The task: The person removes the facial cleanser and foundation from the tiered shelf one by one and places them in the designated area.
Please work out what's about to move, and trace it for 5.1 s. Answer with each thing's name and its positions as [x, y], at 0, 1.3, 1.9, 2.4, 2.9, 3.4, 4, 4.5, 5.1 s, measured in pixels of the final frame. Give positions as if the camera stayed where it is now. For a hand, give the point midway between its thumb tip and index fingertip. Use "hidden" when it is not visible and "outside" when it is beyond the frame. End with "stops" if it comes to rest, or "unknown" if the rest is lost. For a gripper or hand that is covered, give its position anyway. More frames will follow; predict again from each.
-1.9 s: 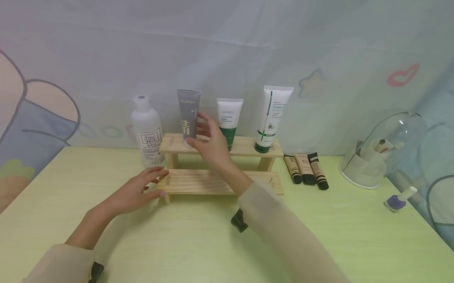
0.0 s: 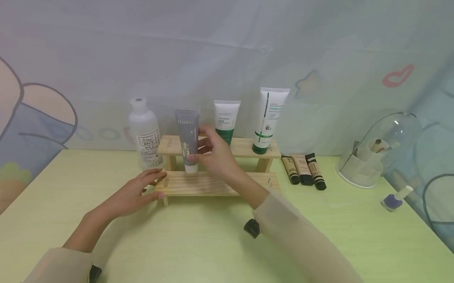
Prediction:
gray cleanser tube with white cap: [189, 140] [244, 173] [275, 183] [298, 198] [307, 209] [303, 214] stops
right hand: [191, 144] [242, 173] [271, 183] [294, 195] [303, 206] [298, 209] [299, 206] stops

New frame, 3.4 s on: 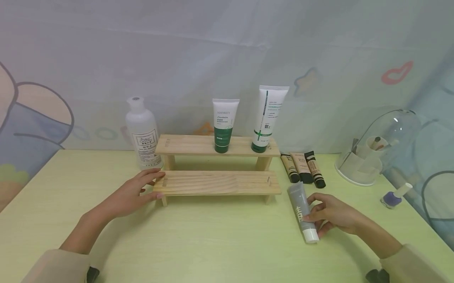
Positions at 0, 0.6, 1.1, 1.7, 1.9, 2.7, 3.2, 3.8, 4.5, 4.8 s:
right hand: [298, 208] [298, 205] [300, 205] [299, 204] [300, 203] [301, 187] [284, 178] [257, 166] [238, 146] [235, 139]

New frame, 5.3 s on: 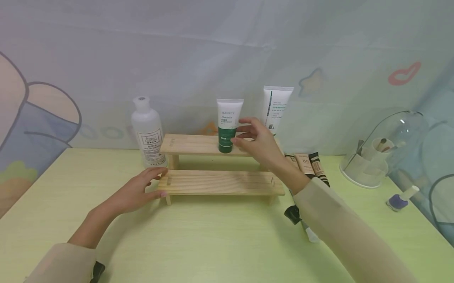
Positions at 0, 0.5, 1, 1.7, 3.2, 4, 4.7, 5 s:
short white and green cleanser tube: [228, 126] [228, 126] [229, 126] [234, 131] [269, 167] [317, 185] [328, 212] [326, 214]
right hand: [233, 131] [229, 131] [230, 133] [235, 136] [268, 168] [313, 182] [322, 207] [321, 207]

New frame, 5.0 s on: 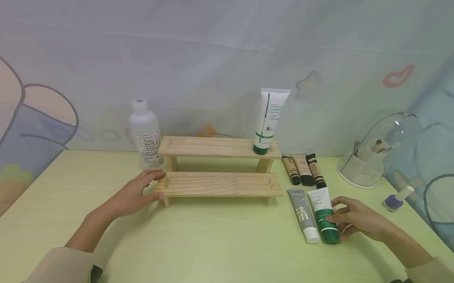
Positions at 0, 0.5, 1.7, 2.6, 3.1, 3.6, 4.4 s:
right hand: [319, 208] [320, 205] [321, 205] [321, 181] [293, 164] [272, 145] [262, 133]

